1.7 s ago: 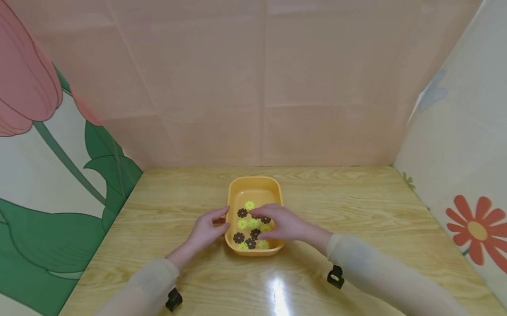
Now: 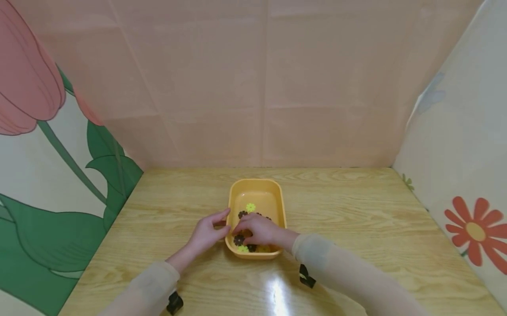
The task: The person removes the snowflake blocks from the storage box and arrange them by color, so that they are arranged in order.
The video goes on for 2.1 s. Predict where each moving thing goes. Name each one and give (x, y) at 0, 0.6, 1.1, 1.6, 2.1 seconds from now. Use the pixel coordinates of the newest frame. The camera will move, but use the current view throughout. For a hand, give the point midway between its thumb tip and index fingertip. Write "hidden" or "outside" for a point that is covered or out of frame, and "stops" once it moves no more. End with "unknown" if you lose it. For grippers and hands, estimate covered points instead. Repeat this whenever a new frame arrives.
brown snowflake block: (239, 240) (239, 240) (239, 239) (247, 218) (279, 205)
right hand: (247, 239) (247, 241) (249, 240) (258, 221) (289, 208)

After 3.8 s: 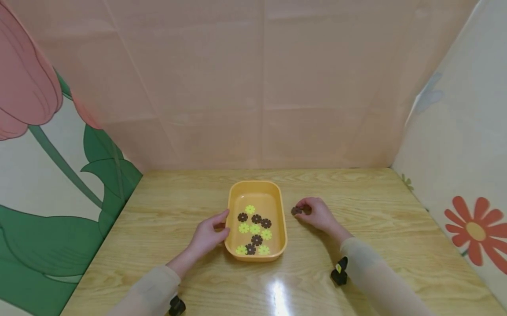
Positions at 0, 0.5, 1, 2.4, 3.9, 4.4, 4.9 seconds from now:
right hand: (305, 212) (305, 212) (304, 211) (268, 221) (257, 247) stops

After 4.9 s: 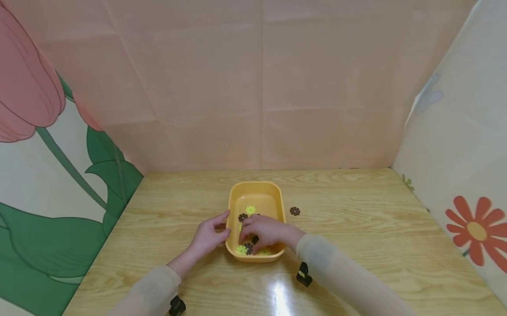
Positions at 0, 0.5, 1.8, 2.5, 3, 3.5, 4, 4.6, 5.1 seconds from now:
brown snowflake block: (249, 248) (249, 248) (245, 242) (242, 232) (258, 217) (279, 212) (301, 210) (310, 210) (308, 211)
right hand: (255, 249) (256, 249) (253, 243) (252, 231) (268, 219) (289, 212) (311, 211) (321, 209) (319, 210)

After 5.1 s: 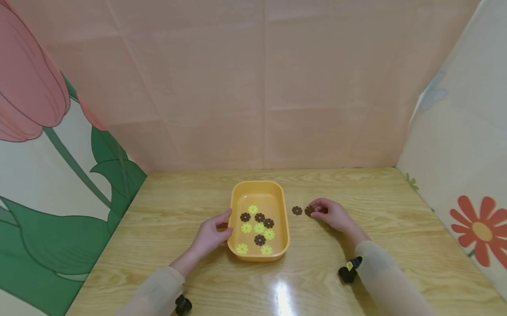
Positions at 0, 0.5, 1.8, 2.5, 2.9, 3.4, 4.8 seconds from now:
right hand: (320, 210) (321, 210) (291, 211) (267, 231) (267, 237) (268, 239) (262, 239)

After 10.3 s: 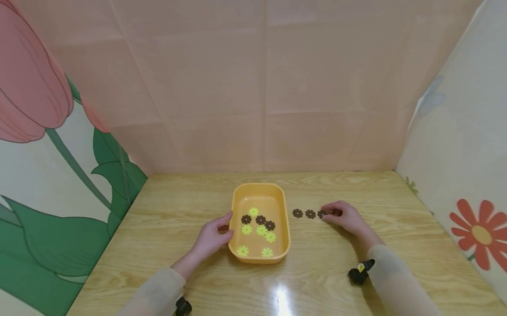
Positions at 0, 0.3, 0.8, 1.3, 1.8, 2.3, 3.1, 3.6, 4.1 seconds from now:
right hand: (333, 213) (332, 207) (304, 203) (268, 211) (256, 214) (254, 218) (255, 218) (254, 222) (255, 225)

